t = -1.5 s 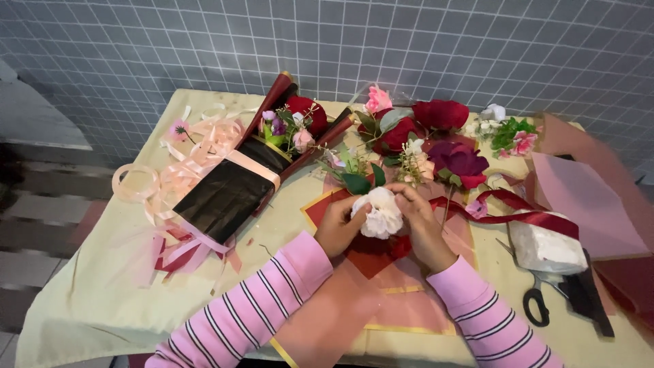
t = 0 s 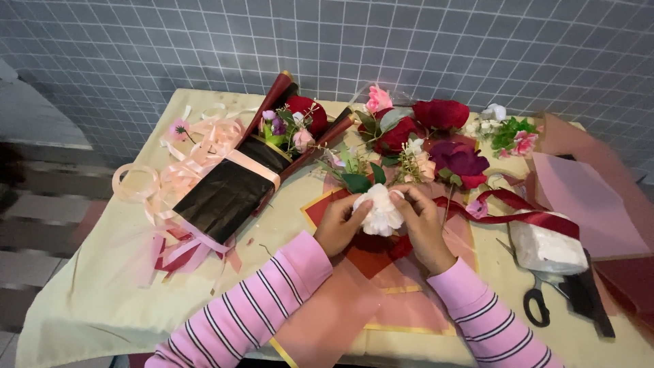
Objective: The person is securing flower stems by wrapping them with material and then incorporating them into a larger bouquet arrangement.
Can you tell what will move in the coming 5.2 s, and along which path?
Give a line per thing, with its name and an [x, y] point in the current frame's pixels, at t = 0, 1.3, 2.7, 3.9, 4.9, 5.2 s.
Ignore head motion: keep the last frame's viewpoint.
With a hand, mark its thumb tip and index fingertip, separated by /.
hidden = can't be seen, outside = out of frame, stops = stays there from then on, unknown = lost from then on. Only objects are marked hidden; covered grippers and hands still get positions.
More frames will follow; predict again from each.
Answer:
stem with dark green leaves: [363, 180] [359, 180] [363, 163] [369, 168] [387, 167] [394, 179]
left hand: [370, 200]/[369, 217] [365, 198]/[363, 216] [368, 201]/[360, 191] [379, 214]/[369, 202] [369, 211]/[365, 191] [368, 208]/[367, 192]
right hand: [394, 191]/[387, 193] [375, 206]/[379, 205] [383, 201]/[388, 196] [387, 202]/[384, 179] [389, 209]/[387, 178] [386, 194]/[382, 194]

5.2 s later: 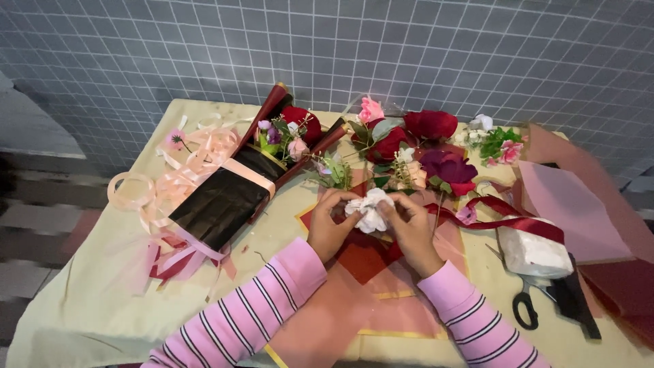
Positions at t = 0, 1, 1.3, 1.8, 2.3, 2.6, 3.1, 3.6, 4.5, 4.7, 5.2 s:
right hand: [379, 200]/[376, 200] [370, 210]/[371, 200] [369, 212]/[374, 199] [382, 200]/[375, 206] [374, 211]/[376, 203] [373, 207]/[375, 211] [399, 195]/[379, 201] [383, 198]/[378, 211] [380, 202]/[375, 210] [389, 199]/[377, 206] [371, 211]/[373, 211]

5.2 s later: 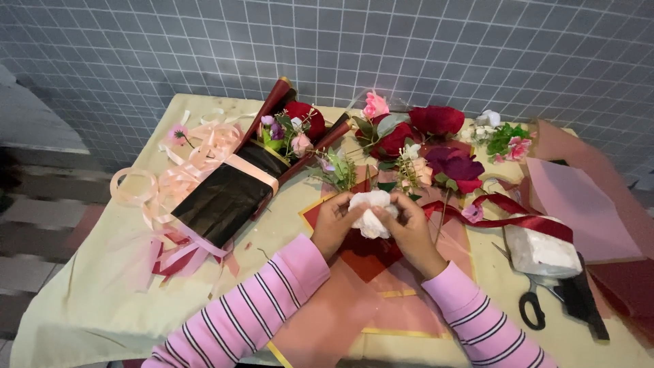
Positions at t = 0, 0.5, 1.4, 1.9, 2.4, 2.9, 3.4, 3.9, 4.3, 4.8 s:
stem with dark green leaves: [393, 189] [386, 190] [385, 181] [384, 174] [388, 177] [385, 173] [381, 173] [379, 168] [379, 170] [373, 171]
left hand: [366, 204]/[366, 205] [367, 206]/[365, 208] [379, 220]/[370, 200] [375, 213]/[369, 197] [358, 202]/[365, 190] [372, 211]/[370, 194] [373, 216]/[368, 198] [371, 210]/[364, 196] [368, 206]/[370, 200] [364, 205]/[363, 193]
right hand: [375, 209]/[377, 208] [381, 201]/[377, 214] [377, 204]/[382, 219] [399, 188]/[383, 204] [374, 209]/[384, 207] [380, 206]/[379, 209] [382, 201]/[385, 221] [372, 212]/[380, 203] [398, 187]/[388, 202] [372, 211]/[377, 199]

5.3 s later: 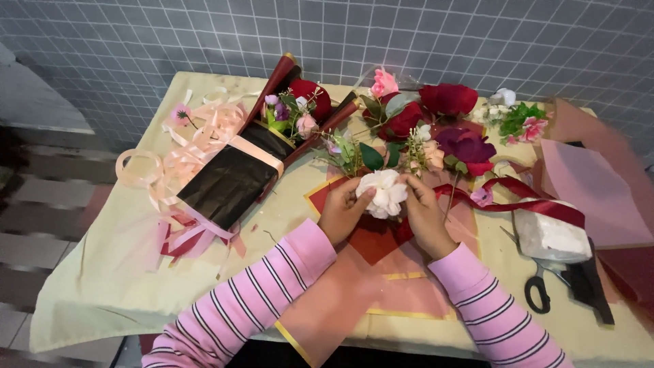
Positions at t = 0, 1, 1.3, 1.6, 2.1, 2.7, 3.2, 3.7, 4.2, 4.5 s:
stem with dark green leaves: [379, 156] [380, 160] [378, 161] [375, 156] [379, 156] [363, 168] [368, 169] hidden hidden hidden
left hand: [373, 189]/[376, 181] [368, 190]/[372, 188] [370, 190]/[374, 187] [359, 187]/[364, 181] [372, 191]/[364, 160] [374, 198]/[374, 173] [373, 193]/[375, 176] [366, 188]/[374, 186] [388, 211]/[382, 187] [379, 198]/[375, 184]
right hand: [403, 180]/[395, 188] [375, 201]/[388, 185] [395, 183]/[386, 189] [395, 188]/[388, 179] [407, 191]/[406, 177] [381, 198]/[388, 175] [400, 193]/[389, 178] [398, 188]/[390, 171] [394, 184]/[390, 180] [408, 178]/[397, 168]

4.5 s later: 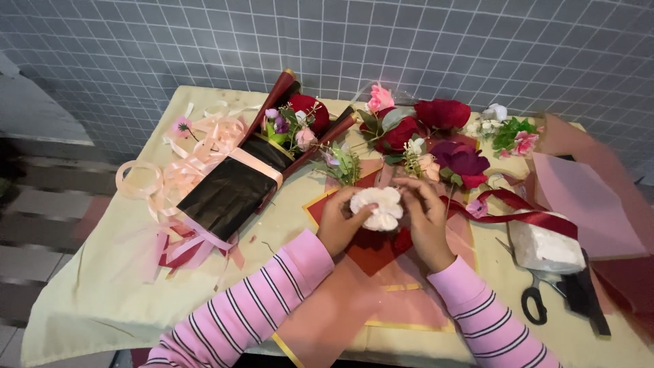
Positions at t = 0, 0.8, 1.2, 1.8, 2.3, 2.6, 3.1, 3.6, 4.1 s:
white artificial flower: [377, 209] [375, 205] [369, 210] [370, 212] [370, 214] [377, 207] [373, 196] [369, 200] [370, 201]
left hand: [377, 208]/[372, 195] [367, 203]/[372, 198] [369, 206]/[369, 200] [377, 209]/[373, 199] [376, 208]/[375, 196] [367, 207]/[375, 193] [364, 198]/[369, 186] [364, 197]/[368, 185] [359, 194]/[368, 182]
right hand: [405, 189]/[395, 179] [396, 191]/[389, 164] [389, 199]/[383, 170] [388, 210]/[374, 182] [386, 214]/[380, 172] [401, 196]/[399, 167] [379, 202]/[379, 180] [389, 202]/[379, 184] [377, 210]/[381, 180]

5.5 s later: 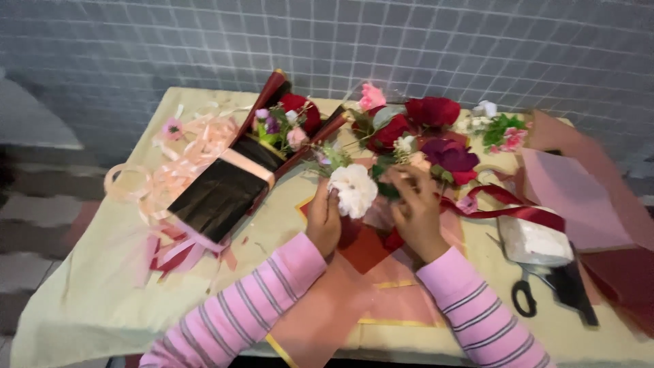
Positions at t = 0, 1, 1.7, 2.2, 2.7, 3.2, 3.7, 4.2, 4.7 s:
white artificial flower: [353, 190] [362, 204] [366, 190] [351, 225] [358, 206] [357, 204] [360, 215] [360, 222] [358, 204]
stem with dark green leaves: [385, 179] [395, 203] [404, 188] [387, 209] [391, 196] [389, 198] [386, 200] [388, 203] [392, 205]
left hand: [332, 189]/[343, 176] [349, 199]/[359, 189] [344, 186]/[343, 183] [325, 178]/[357, 178] [360, 209]/[362, 190] [356, 208]/[353, 190] [357, 218]/[363, 208] [358, 224]/[367, 216] [375, 227]/[378, 232]
right hand: [394, 195]/[387, 170] [385, 198]/[379, 186] [407, 185]/[400, 171] [385, 191]/[379, 183] [398, 187]/[388, 175] [396, 186]/[391, 179] [393, 188]/[389, 181] [392, 191]/[389, 184] [394, 192]/[390, 178]

